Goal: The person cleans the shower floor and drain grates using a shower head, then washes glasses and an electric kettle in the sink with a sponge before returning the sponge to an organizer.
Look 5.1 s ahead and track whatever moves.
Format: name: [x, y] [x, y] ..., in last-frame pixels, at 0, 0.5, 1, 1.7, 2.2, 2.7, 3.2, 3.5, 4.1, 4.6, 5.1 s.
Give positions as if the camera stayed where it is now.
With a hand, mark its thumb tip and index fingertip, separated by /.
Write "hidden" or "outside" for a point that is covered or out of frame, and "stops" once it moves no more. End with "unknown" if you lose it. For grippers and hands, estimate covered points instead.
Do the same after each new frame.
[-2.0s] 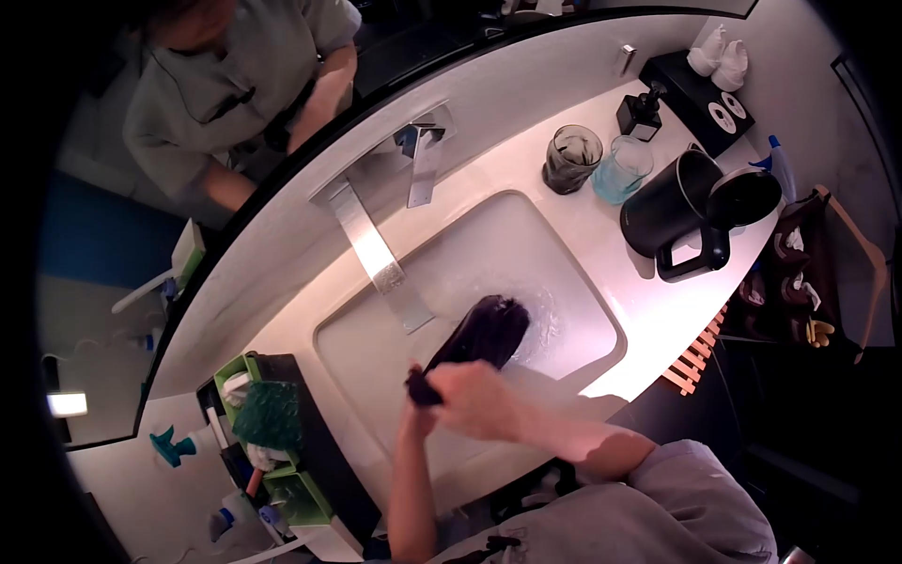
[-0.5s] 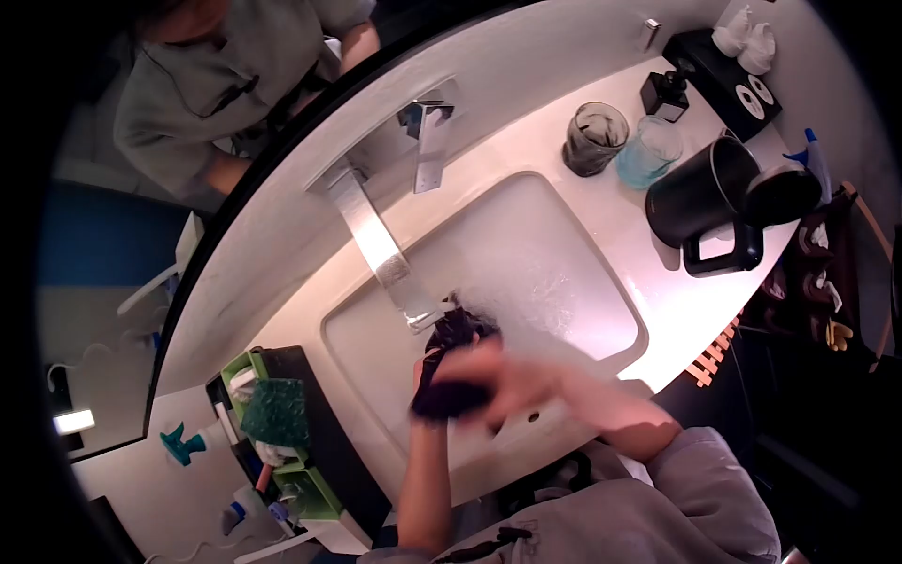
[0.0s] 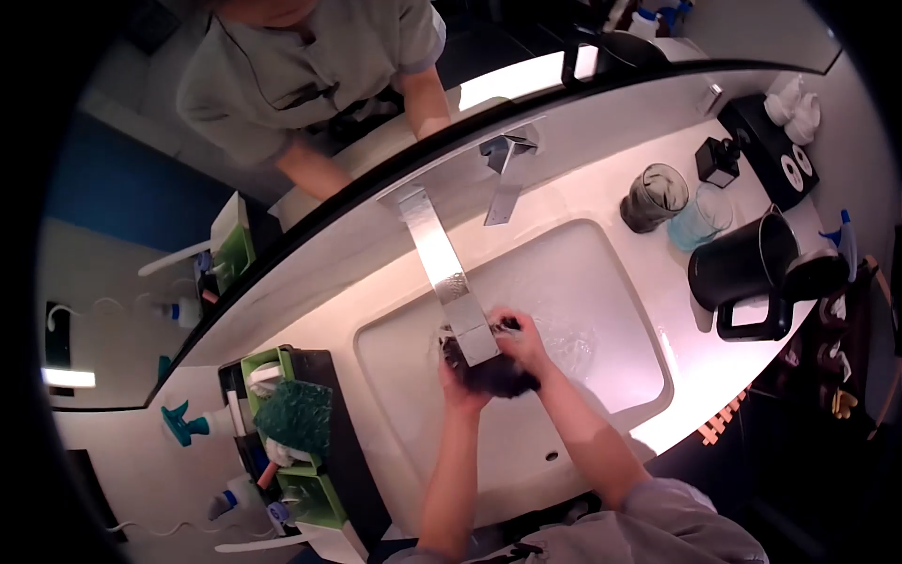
purple cloth: [493, 369] [510, 343] [521, 371] [538, 403] [703, 432] [796, 435] hidden hidden hidden hidden hidden
slatted wooden stool: [724, 416] [724, 416] [724, 416] [724, 416] [724, 416] [724, 416] [724, 416] [739, 372] [739, 371] [746, 358] [760, 362]
left hand: [446, 341]/[482, 325] [493, 356]/[478, 320] [514, 379]/[503, 369] [586, 422]/[590, 414] [563, 529]/[552, 507] [768, 467]/[782, 440] [648, 426]/[641, 420] [658, 385]/[652, 383] [677, 371]/[666, 369] [703, 355]/[693, 351] [701, 426]/[698, 423]
right hand: [492, 325]/[491, 322] [520, 301]/[490, 311] [535, 330]/[526, 340] [506, 386]/[515, 381] [475, 365]/[474, 349] [797, 438]/[799, 417] [800, 360]/[794, 367] [792, 380]/[789, 380] [744, 322]/[745, 320] [775, 383]/[784, 369] [767, 373]/[759, 371]

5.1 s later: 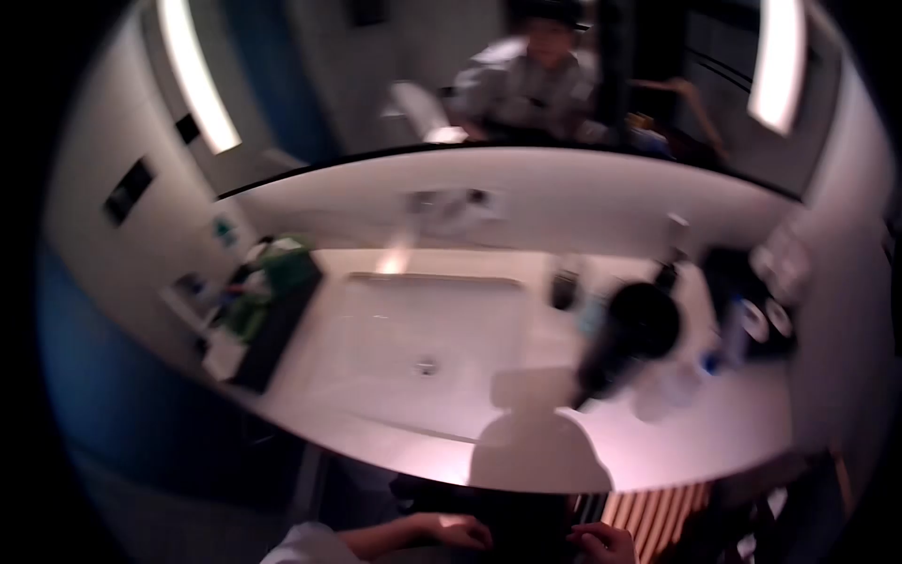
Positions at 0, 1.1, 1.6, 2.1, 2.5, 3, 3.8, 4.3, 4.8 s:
green scouring sponge: [286, 268] [420, 280] [440, 242] [460, 193] [435, 279] [426, 233] [481, 326] [503, 349] [410, 291]
smoky gray glass: [565, 282] [565, 282] [565, 282] [565, 282] [565, 282] [565, 282] [565, 282] [545, 293] [439, 312]
left hand: [483, 543]/[489, 543] [394, 342]/[398, 335] [566, 293]/[553, 248] [495, 305]/[491, 264] [328, 308]/[339, 298] [309, 312]/[319, 309] [456, 327]/[456, 309] [541, 317]/[521, 275] [441, 336]/[432, 306]
right hand: [590, 531]/[586, 526] [442, 302]/[447, 290] [466, 252]/[469, 238] [486, 213]/[492, 208] [450, 294]/[458, 289] [439, 237]/[446, 233] [507, 337]/[505, 334] [526, 372]/[529, 363] [440, 307]/[442, 284]

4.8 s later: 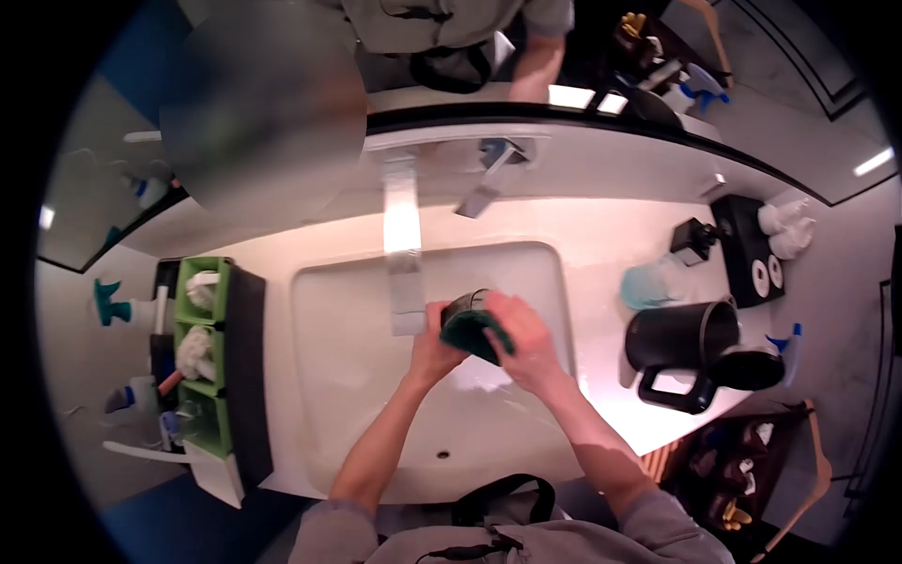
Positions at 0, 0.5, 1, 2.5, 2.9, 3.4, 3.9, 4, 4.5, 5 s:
green scouring sponge: [475, 334] hidden hidden [455, 343] [486, 323] [507, 327] [434, 346] [433, 343] [492, 344] [526, 371]
smoky gray glass: [465, 309] [394, 325] [405, 332] [428, 331] [414, 323] [423, 326] [407, 334] [409, 331] [418, 341] [436, 346]
left hand: [477, 342]/[456, 305] [398, 350]/[380, 318] [397, 305]/[410, 307] [413, 319]/[414, 305] [390, 311]/[414, 309] [390, 315]/[416, 310] [394, 322]/[393, 302] [397, 314]/[402, 306] [399, 329]/[414, 322] [427, 343]/[417, 323]
right hand: [505, 332]/[503, 301] [412, 356]/[405, 330] [414, 353]/[412, 332] [447, 319]/[434, 323] [505, 316]/[492, 323] [515, 342]/[514, 331] [423, 347]/[405, 325] [419, 352]/[408, 326] [514, 330]/[501, 332] [529, 386]/[528, 376]

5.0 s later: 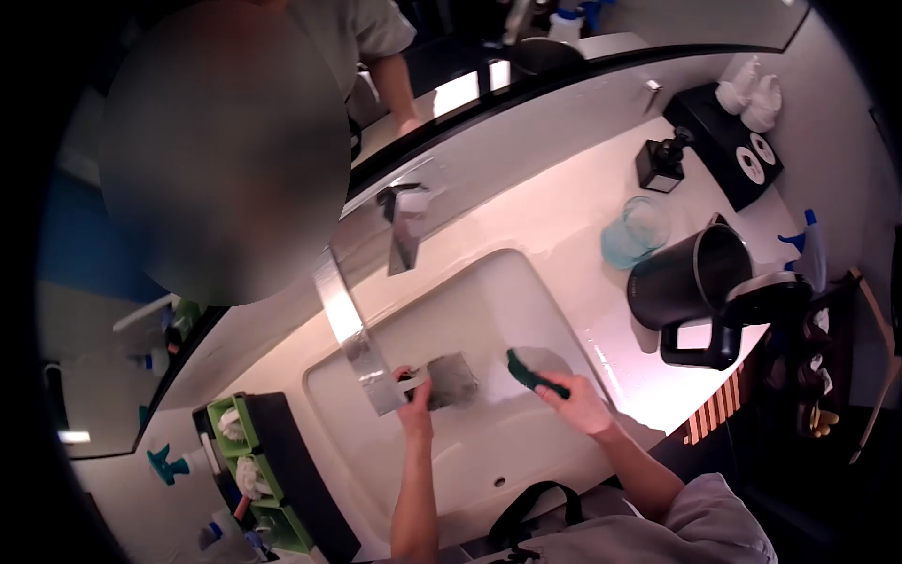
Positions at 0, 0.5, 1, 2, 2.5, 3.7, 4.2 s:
green scouring sponge: [533, 375] [557, 398] [544, 409] [431, 360] [413, 402] [430, 406] [468, 364]
smoky gray glass: [445, 381] [533, 240] [561, 173] [560, 183] stops
light blue glass: [634, 233] [634, 233] [634, 233] [442, 386] [410, 403] [427, 386] [399, 369]
left hand: [430, 385]/[416, 369] [565, 247]/[549, 203] [592, 195]/[586, 145] [459, 398]/[430, 367] [397, 385]/[409, 376] [414, 380]/[416, 373] [370, 363]/[389, 347]
right hand: [540, 389]/[538, 377] [566, 410]/[558, 395] [550, 410]/[536, 403] [462, 383]/[451, 362] [435, 423]/[428, 405] [442, 427]/[438, 407] [480, 359]/[469, 353]

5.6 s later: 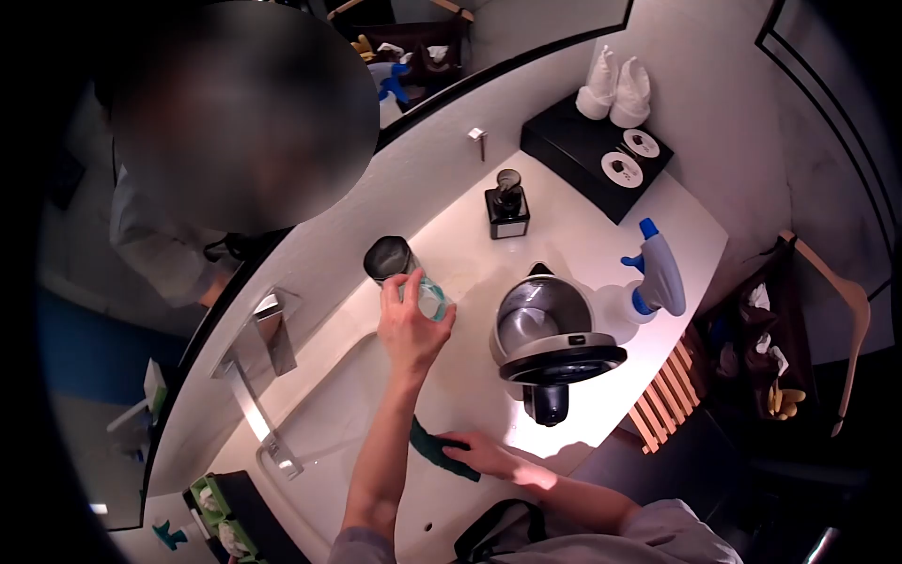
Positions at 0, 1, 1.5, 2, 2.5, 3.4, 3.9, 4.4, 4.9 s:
green scouring sponge: [441, 451] [373, 439] hidden hidden hidden hidden hidden [426, 422] [347, 401]
black electric kettle: [544, 334] [352, 492] [345, 452] [353, 444] [357, 444] [353, 445] [345, 454] [310, 509] [292, 529]
left hand: [445, 309]/[419, 274] [374, 536]/[368, 521] [371, 503]/[365, 488] [371, 493]/[369, 477] [373, 488]/[367, 477] [370, 500]/[362, 484] [363, 501]/[352, 486] [333, 522]/[311, 501] [300, 540]/[285, 532]
right hand: [443, 450]/[433, 439] [386, 460]/[374, 447] [331, 452]/[331, 451] [342, 456]/[348, 449] [340, 437]/[347, 435] [338, 443]/[341, 434] [334, 442]/[335, 439] [453, 447]/[441, 440] [368, 421]/[350, 409]

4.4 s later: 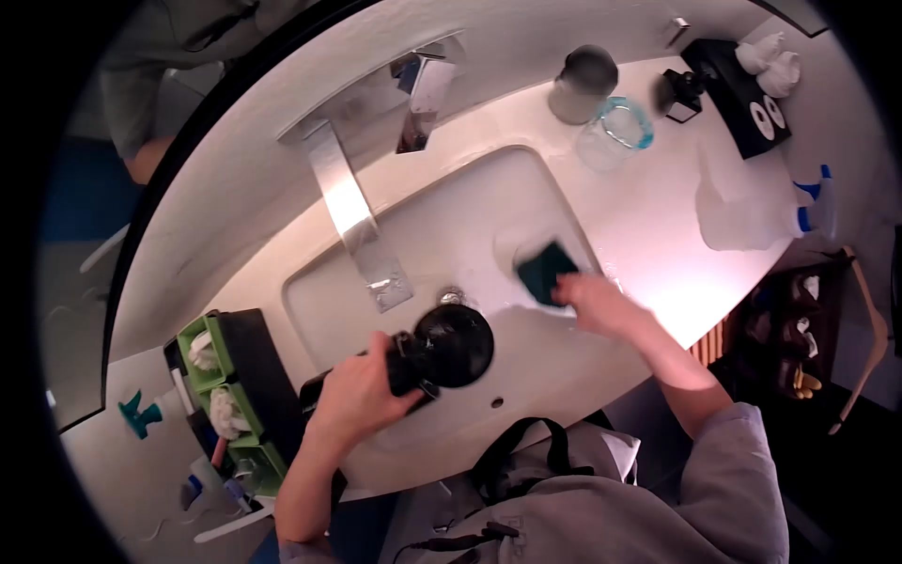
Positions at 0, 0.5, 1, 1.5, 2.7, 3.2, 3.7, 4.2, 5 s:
green scouring sponge: [547, 272] [439, 229] [382, 251] [487, 246] [514, 296] [504, 290] [467, 333] [428, 376] [192, 413]
black electric kettle: [395, 369] [371, 409] [388, 371] [419, 288] [430, 421] [369, 432] [735, 286] [688, 298] [688, 298]
left hand: [420, 392]/[387, 358] [380, 425]/[342, 411] [374, 454]/[342, 427] [372, 348]/[384, 326] [434, 418]/[414, 395] [403, 396]/[369, 404] [703, 341]/[713, 280] [479, 487]/[463, 488] [213, 519]/[208, 516]
right hand: [574, 308]/[557, 298] [459, 259]/[440, 240] [415, 279]/[404, 261] [503, 269]/[495, 232] [512, 298]/[502, 286] [515, 309]/[512, 305] [515, 335]/[514, 318] [440, 399]/[440, 380] [192, 424]/[191, 402]

